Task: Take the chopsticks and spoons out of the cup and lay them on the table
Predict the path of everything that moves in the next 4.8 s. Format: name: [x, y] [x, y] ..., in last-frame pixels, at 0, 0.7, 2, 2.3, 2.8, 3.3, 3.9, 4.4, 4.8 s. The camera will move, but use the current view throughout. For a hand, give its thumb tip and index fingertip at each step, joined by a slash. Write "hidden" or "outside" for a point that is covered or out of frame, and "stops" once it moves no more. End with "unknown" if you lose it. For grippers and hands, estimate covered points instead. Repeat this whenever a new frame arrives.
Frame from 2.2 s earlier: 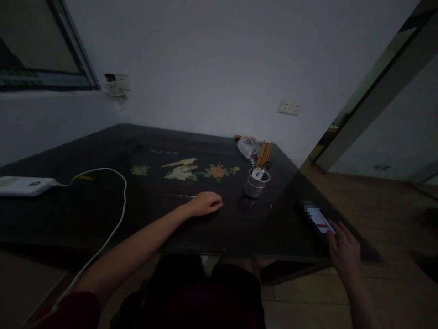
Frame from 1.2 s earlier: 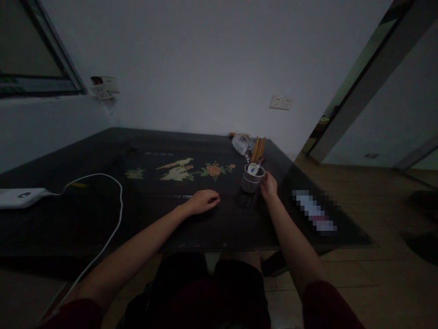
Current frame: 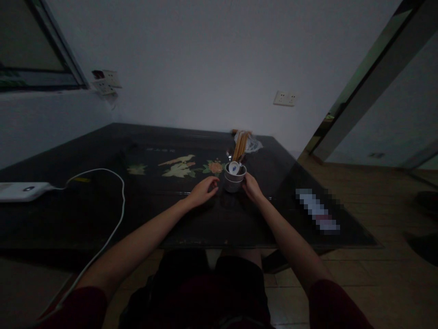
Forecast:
grey utensil cup: [234, 178] [225, 182] [221, 184] stops
bunch of chopsticks and metal spoons: [239, 152] [228, 154] [225, 155] stops
white ceramic soup spoon: [234, 169] [224, 172] stops
left hand: [217, 189]/[220, 182] [211, 183]/[215, 173] [210, 169]/[213, 167] [222, 174]/[223, 167] [227, 172]/[226, 170] [230, 166]/[230, 168] [234, 168]/[234, 169] [233, 166]/[233, 170] [231, 162]/[232, 166]
right hand: [242, 173]/[239, 175] [233, 189]/[226, 178] [219, 196]/[221, 175] [219, 196]/[222, 175] stops

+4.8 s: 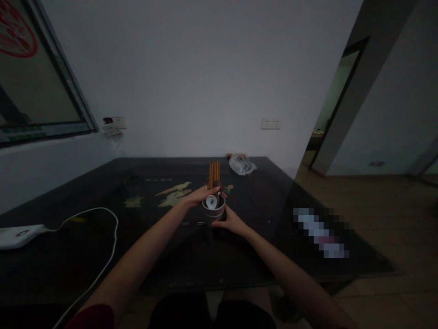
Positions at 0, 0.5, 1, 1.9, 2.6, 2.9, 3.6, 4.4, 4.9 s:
bunch of chopsticks and metal spoons: [214, 183] [212, 178] [211, 172] [163, 169] [149, 198] [149, 202] [151, 201] [156, 201] [158, 201]
left hand: [221, 189]/[223, 193] [219, 180]/[221, 186] [217, 164]/[219, 170] [173, 159]/[173, 165] [161, 197]/[155, 199] [157, 201]/[155, 200] [160, 203]/[155, 199] [165, 202]/[161, 198] [166, 201]/[161, 199]

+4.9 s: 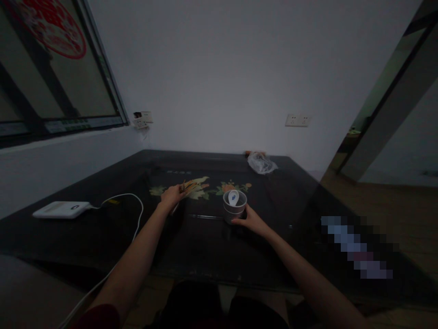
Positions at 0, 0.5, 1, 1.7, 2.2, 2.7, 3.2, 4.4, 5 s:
bunch of chopsticks and metal spoons: [179, 192] [180, 193] [183, 195] [186, 198] stops
left hand: [186, 193]/[181, 190] [186, 193]/[182, 189] [187, 193]/[185, 188] [189, 195]/[188, 188] [191, 196]/[188, 188] [188, 196]/[184, 190] [191, 196]/[187, 193] [193, 201]/[190, 201] [195, 196]/[192, 197]

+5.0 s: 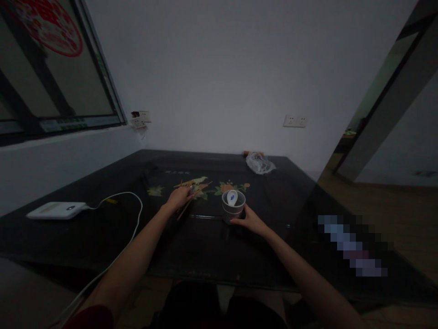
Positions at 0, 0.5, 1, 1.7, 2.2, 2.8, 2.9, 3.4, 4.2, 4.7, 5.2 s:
left hand: [194, 196]/[190, 197] [195, 195]/[192, 197] [194, 196]/[192, 199] [193, 196]/[190, 198] [194, 197]/[191, 200] [198, 197]/[193, 198] [202, 198]/[199, 196] [198, 201]/[198, 198] [179, 199]/[177, 197] [184, 195]/[179, 192] [183, 195]/[182, 189]

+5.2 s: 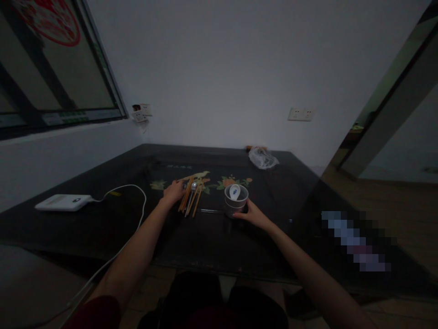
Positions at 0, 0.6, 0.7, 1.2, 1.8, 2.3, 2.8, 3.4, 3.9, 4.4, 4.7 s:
white ceramic soup spoon: [235, 193] [235, 193] [235, 193] [235, 193] [235, 194] [219, 176] [173, 183] [164, 189] [173, 193] [177, 192] [177, 194]
left hand: [186, 189]/[185, 183] [182, 186]/[182, 181] [185, 182]/[186, 177] [235, 186]/[237, 184] [239, 190]/[238, 188] [213, 164]/[210, 163] [165, 185]/[170, 183] [162, 191]/[162, 190] [170, 198]/[172, 197] [177, 199]/[178, 194] [177, 201]/[176, 196]

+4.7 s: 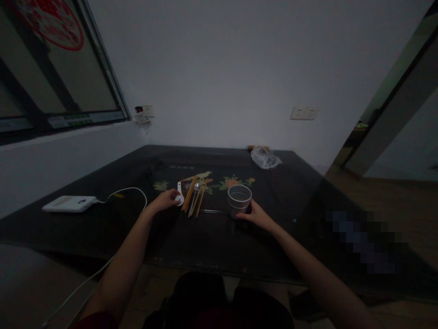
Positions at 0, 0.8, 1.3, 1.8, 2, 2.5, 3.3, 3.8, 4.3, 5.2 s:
grey utensil cup: [239, 201] [239, 201] [239, 202] [239, 202] [239, 202] [239, 201] [239, 201] [239, 202] [239, 201] [189, 170]
bunch of chopsticks and metal spoons: [194, 196] [194, 196] [194, 196] [196, 198] [197, 197] [197, 198] [203, 198] stops
white ceramic soup spoon: [179, 195] [179, 195] [181, 191] [184, 191] [184, 191] [185, 192] [192, 193] [192, 194] stops
left hand: [180, 202]/[179, 196] [183, 195]/[182, 190] [186, 195]/[186, 192] [189, 195]/[190, 191] [189, 196]/[190, 192] [189, 197]/[190, 191] [196, 199]/[198, 195] [197, 198]/[198, 195] [215, 199]/[217, 193] [199, 180]/[188, 169]

